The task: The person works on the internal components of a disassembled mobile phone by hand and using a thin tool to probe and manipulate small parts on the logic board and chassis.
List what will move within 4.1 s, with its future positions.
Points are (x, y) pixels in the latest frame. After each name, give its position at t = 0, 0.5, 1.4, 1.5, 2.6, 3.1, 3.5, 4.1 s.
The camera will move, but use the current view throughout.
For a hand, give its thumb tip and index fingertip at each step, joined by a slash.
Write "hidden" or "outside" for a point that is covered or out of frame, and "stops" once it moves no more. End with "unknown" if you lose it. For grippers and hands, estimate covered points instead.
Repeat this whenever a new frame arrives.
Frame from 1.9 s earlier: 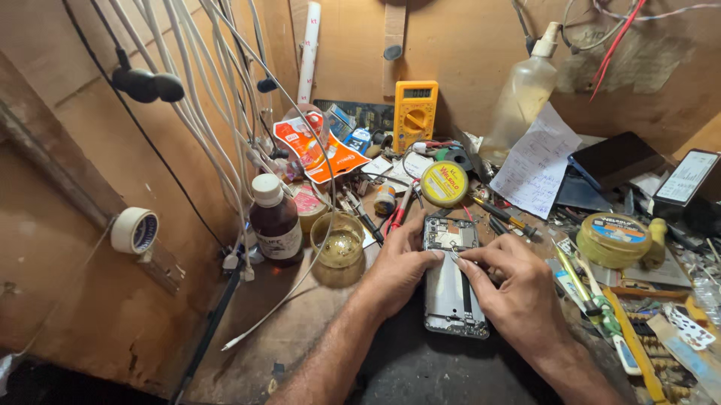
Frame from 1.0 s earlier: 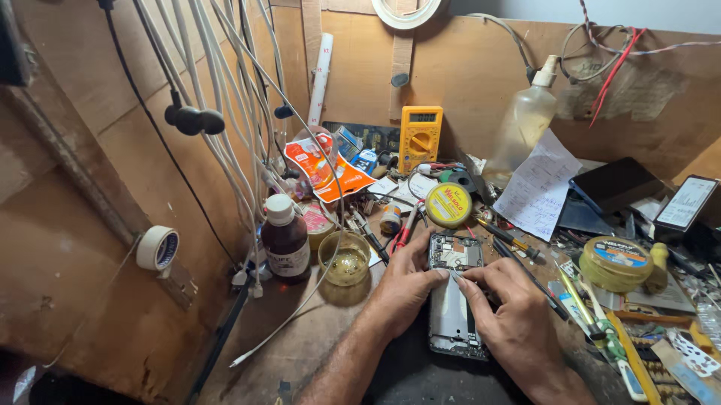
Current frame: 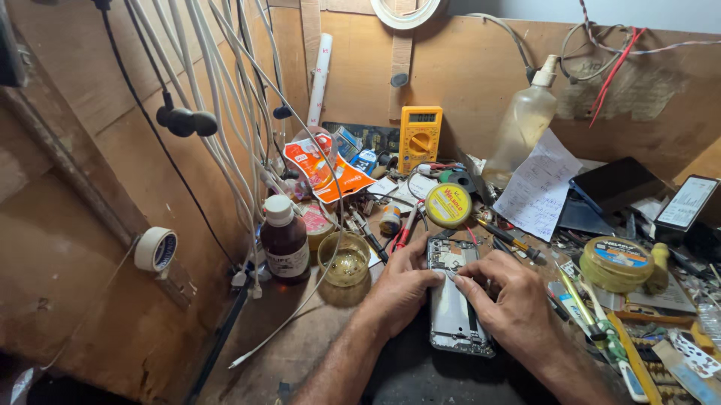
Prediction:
disassembled mobile phone: (458, 297) (457, 298) (453, 298) (453, 296) (456, 292) (458, 294) (473, 225) (459, 235)
metal tweezers: (480, 283) (478, 285) (476, 288) (476, 287) (517, 253) (511, 237) (547, 285) (543, 289)
left hand: (444, 279)/(451, 237) (443, 280)/(451, 238) (442, 278)/(450, 237) (441, 276)/(449, 235) (443, 272)/(445, 223) (446, 269)/(452, 233) (411, 220)/(441, 210) (451, 244)/(450, 218)
right hand: (458, 281)/(461, 273) (456, 285)/(457, 276) (456, 282)/(460, 276) (456, 283)/(460, 278) (500, 253)/(498, 252) (489, 232)/(482, 253) (533, 237)/(525, 237) (546, 261)/(516, 270)

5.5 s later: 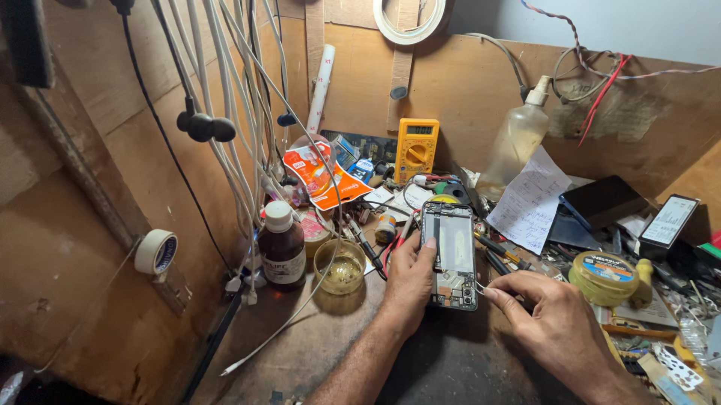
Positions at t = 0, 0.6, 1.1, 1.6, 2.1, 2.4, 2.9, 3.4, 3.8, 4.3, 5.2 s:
metal tweezers: (513, 298) (512, 299) (510, 303) (509, 305) (520, 287) (511, 283) (484, 275) (485, 278) (481, 278) (527, 283) (519, 279)
left hand: (431, 238)/(447, 233) (433, 240)/(448, 235) (432, 240)/(447, 236) (427, 238)/(444, 237) (426, 237)/(441, 235) (426, 236)/(443, 233) (428, 237)/(445, 230) (433, 240)/(446, 226) (436, 242)/(446, 224) (417, 233)/(444, 231) (416, 232)/(439, 225)
right hand: (486, 294)/(489, 283) (485, 296)/(489, 287) (481, 296)/(488, 290) (486, 297)/(489, 287) (500, 282)/(497, 274) (498, 282)/(493, 271) (495, 284)/(483, 264) (498, 289)/(482, 270) (497, 275)/(481, 274) (499, 278)/(494, 267) (478, 278)/(493, 273)

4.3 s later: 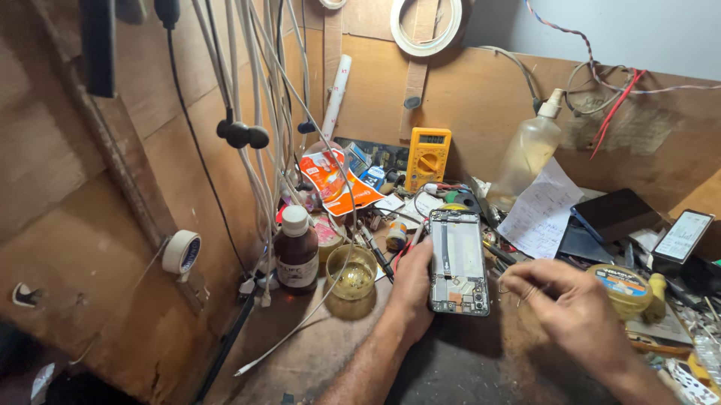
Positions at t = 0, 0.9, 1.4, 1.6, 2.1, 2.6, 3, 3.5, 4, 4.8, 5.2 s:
disassembled mobile phone: (458, 261) (459, 252) (480, 240) (481, 241) (480, 244) (499, 240) (489, 275) (457, 275) (460, 293) (460, 305) (461, 306)
metal tweezers: (539, 291) (530, 288) (530, 302) (526, 299) (524, 300) (536, 301) (573, 316) (529, 329) (549, 301) (514, 287) (503, 283)
left hand: (429, 239)/(455, 238) (429, 238)/(451, 231) (453, 256)/(463, 256) (454, 259)/(462, 261) (453, 262)/(458, 265) (462, 265)/(466, 250) (437, 240)/(442, 236) (400, 225)/(429, 217) (415, 230)/(443, 231) (427, 239)/(444, 242) (425, 241)/(430, 238)
right hand: (511, 286)/(505, 275) (489, 285)/(504, 281) (504, 277)/(502, 278) (501, 272)/(496, 274) (498, 275)/(496, 279) (514, 267)/(513, 278) (547, 275)/(552, 285) (496, 305)/(477, 313) (524, 292)/(513, 283) (484, 279)/(489, 272) (478, 281)/(481, 273)

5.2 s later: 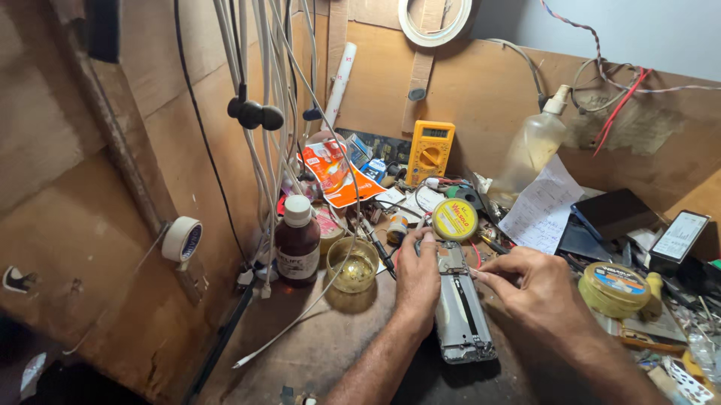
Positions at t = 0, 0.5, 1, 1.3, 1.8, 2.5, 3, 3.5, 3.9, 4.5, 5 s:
metal tweezers: (505, 279) (503, 291) (504, 292) (506, 295) (504, 298) (506, 296) (508, 294) (509, 291) (509, 290) stops
left hand: (426, 236)/(430, 233) (425, 236)/(435, 234) (412, 232)/(442, 237) (414, 233)/(445, 237) (412, 234)/(445, 238) (417, 235)/(450, 241) (418, 242)/(447, 242) (416, 238)/(446, 241) (419, 240)/(447, 242) stops
right hand: (479, 277)/(482, 268) (482, 286)/(482, 273) (485, 287)/(485, 271) (487, 288)/(486, 271) (486, 288)/(487, 270) (486, 287)/(493, 282) (486, 282)/(491, 280) (484, 281)/(483, 273) (486, 281)/(482, 274) (484, 281)/(478, 276) (491, 282)/(493, 274)

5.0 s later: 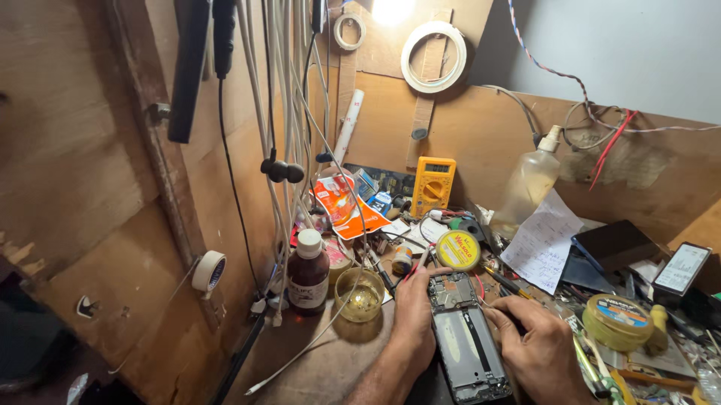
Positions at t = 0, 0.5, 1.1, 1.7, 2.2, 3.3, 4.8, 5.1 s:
disassembled mobile phone: (466, 337) (466, 335) (468, 335) (471, 323) (472, 321) (469, 323) (459, 345) (458, 343)
metal tweezers: (507, 320) (507, 316) (509, 316) (517, 310) (519, 309) (578, 361) (540, 369) (540, 369)
thin yellow screwdriver with black cap: hidden hidden hidden hidden hidden hidden (545, 281) (490, 273)
left hand: (428, 273)/(452, 270) (425, 272)/(447, 270) (427, 272)/(448, 270) (459, 311)/(445, 268) (461, 311)/(445, 260) (460, 312)/(445, 260) (448, 323)/(443, 293) (445, 322)/(434, 276)
right hand: (495, 313)/(497, 305) (493, 311)/(494, 302) (492, 311)/(489, 304) (497, 305)/(499, 302) (498, 302)/(500, 298) (560, 312)/(554, 313) (542, 278)/(539, 270) (491, 269)/(499, 251)

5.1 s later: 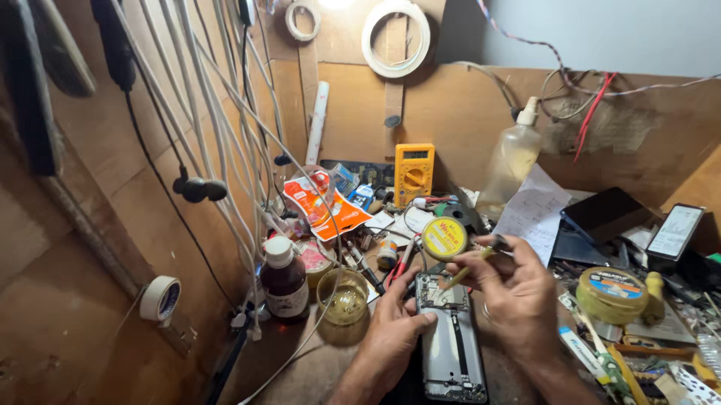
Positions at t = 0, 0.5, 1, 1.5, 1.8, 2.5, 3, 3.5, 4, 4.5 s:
thin yellow screwdriver with black cap: (471, 263) (445, 276) (441, 278) (440, 279) (432, 281) (436, 273) stops
left hand: (433, 318)/(420, 271) (432, 315)/(420, 272) (432, 316)/(420, 270) (430, 317)/(419, 271) (429, 320)/(418, 274) (430, 318)/(419, 272) (432, 318)/(434, 290) stops
right hand: (472, 259)/(478, 239) (446, 275)/(461, 239) (441, 279)/(457, 242) (438, 280)/(456, 242) (419, 288)/(439, 241) (436, 278)/(444, 235) (438, 266)/(444, 232) (437, 267)/(440, 230) (436, 266)/(441, 228) (443, 267)/(454, 224)

